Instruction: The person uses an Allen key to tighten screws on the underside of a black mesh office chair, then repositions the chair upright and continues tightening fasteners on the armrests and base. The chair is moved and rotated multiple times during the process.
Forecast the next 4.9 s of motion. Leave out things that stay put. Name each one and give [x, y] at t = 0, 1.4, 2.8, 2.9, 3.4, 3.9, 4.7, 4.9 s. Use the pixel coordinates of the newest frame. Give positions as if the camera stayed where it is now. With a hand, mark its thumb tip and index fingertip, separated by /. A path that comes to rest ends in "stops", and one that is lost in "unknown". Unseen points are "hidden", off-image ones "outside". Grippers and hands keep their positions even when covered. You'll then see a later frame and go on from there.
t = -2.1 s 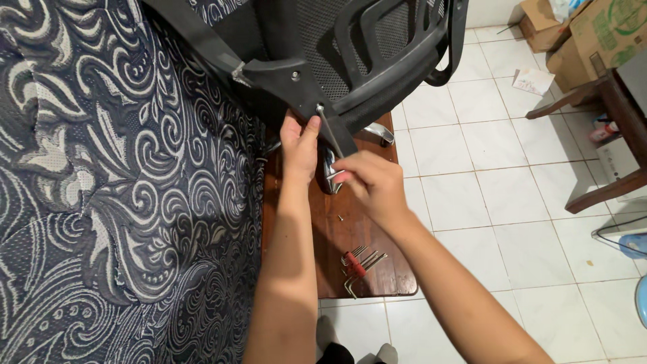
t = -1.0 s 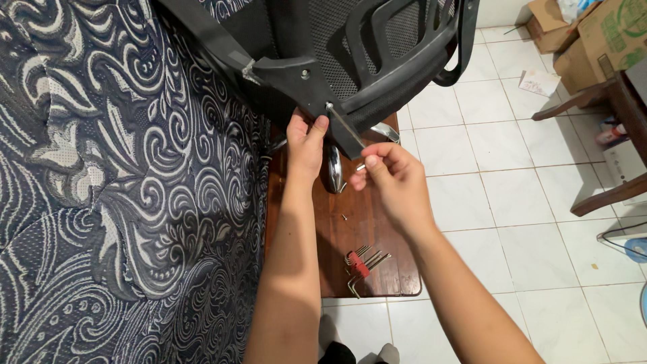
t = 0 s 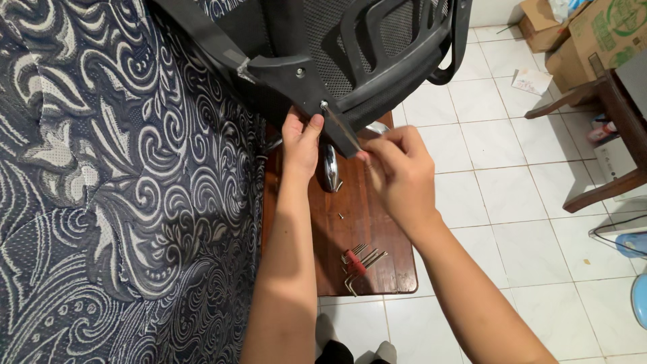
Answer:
silver Allen key: [344, 130] [343, 131] [318, 154] [318, 153] [324, 166] [322, 159] [322, 165] [322, 166]
black mesh office chair: [341, 38] [352, 30] outside stops
small silver screw: [323, 104] [322, 107] [305, 138] [304, 136] [301, 142] [306, 135] [305, 140] [303, 145]
left hand: [320, 115]/[315, 95] [317, 118]/[309, 98] [311, 145]/[319, 143] [310, 144]/[320, 141] [312, 145]/[318, 146] [313, 147]/[323, 144] [315, 150]/[320, 147] [314, 150]/[320, 149]
right hand: [363, 151]/[371, 145] [367, 155]/[363, 144] [334, 182]/[333, 170] [337, 173]/[335, 168] [339, 185]/[349, 186] [335, 180]/[329, 186] [338, 179]/[330, 186] [346, 185]/[346, 186]

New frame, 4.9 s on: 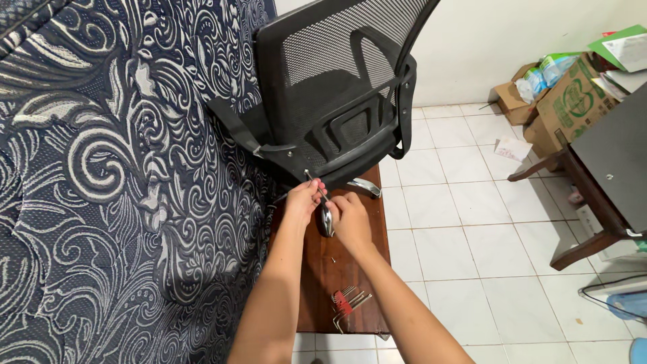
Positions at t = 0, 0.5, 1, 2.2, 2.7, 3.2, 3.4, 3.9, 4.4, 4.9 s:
right hand: [334, 199]/[334, 201] [327, 198]/[322, 202] [329, 192]/[330, 195] [329, 193]/[322, 197] [330, 194]/[327, 192] [324, 205]/[328, 205] [324, 202]/[331, 206] [326, 200]/[321, 203] [336, 198]/[330, 195] [332, 206]/[339, 207]

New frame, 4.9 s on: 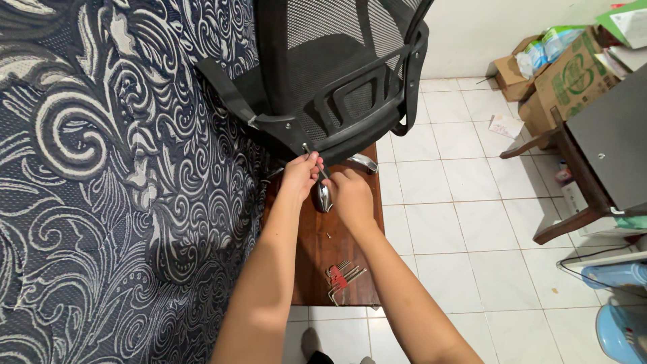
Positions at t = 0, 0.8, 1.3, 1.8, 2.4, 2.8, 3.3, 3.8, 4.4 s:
silver Allen key: [318, 167] [318, 164] [314, 167] [315, 166] [357, 198] [388, 247] [398, 241] [419, 216] [540, 216]
small silver screw: [304, 146] [305, 142] [302, 142] [302, 141] [274, 134] stops
small silver screw: [329, 236] [329, 236] [329, 236] [329, 236] [329, 236] [329, 236] [336, 231] [378, 193] [471, 178]
left hand: [316, 153]/[319, 156] [317, 156]/[319, 154] [310, 153]/[319, 151] [314, 151]/[319, 155] [356, 196]/[361, 194] [349, 246]/[345, 241] [342, 230]/[340, 229] [378, 195]/[380, 192] [476, 190]/[478, 179]
right hand: [327, 182]/[334, 182] [319, 182]/[326, 173] [334, 172]/[327, 174] [332, 172]/[327, 169] [368, 216]/[367, 213] [387, 262]/[387, 268] [394, 257]/[393, 260] [428, 234]/[422, 235] [584, 239]/[560, 242]

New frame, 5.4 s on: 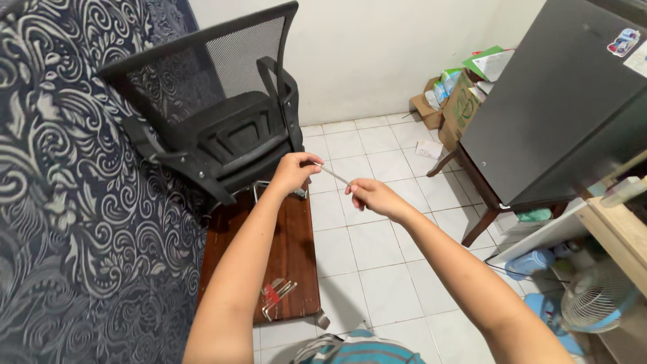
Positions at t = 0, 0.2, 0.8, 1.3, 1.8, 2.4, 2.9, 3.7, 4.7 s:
silver Allen key: [337, 177] [326, 162] [312, 129] [306, 125] [304, 123] [303, 123] [304, 110] stops
small silver screw: [318, 166] [310, 150] [300, 128] [290, 131] [293, 118] [292, 119] [294, 111] stops
left hand: [319, 170]/[321, 165] [312, 155]/[315, 149] [302, 124]/[298, 125] [294, 128]/[291, 128] [293, 125]/[284, 117] [298, 130]/[287, 124] stops
right hand: [352, 187]/[347, 197] [338, 176]/[333, 179] [319, 141]/[314, 140] [312, 135]/[307, 135] [310, 131]/[307, 133] [310, 129]/[307, 129] [307, 123]/[312, 120] [318, 117]/[319, 114] [314, 120]/[314, 119]

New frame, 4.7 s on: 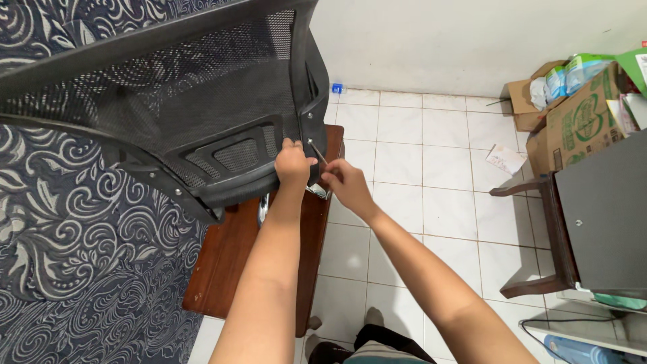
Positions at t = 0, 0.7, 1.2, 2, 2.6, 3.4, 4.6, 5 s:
right hand: [326, 175]/[328, 171] [334, 174]/[335, 166] [334, 170]/[336, 171] [336, 161]/[334, 162] [331, 176]/[331, 177] [328, 168]/[329, 167] [333, 173]/[338, 168] [331, 168]/[330, 166]

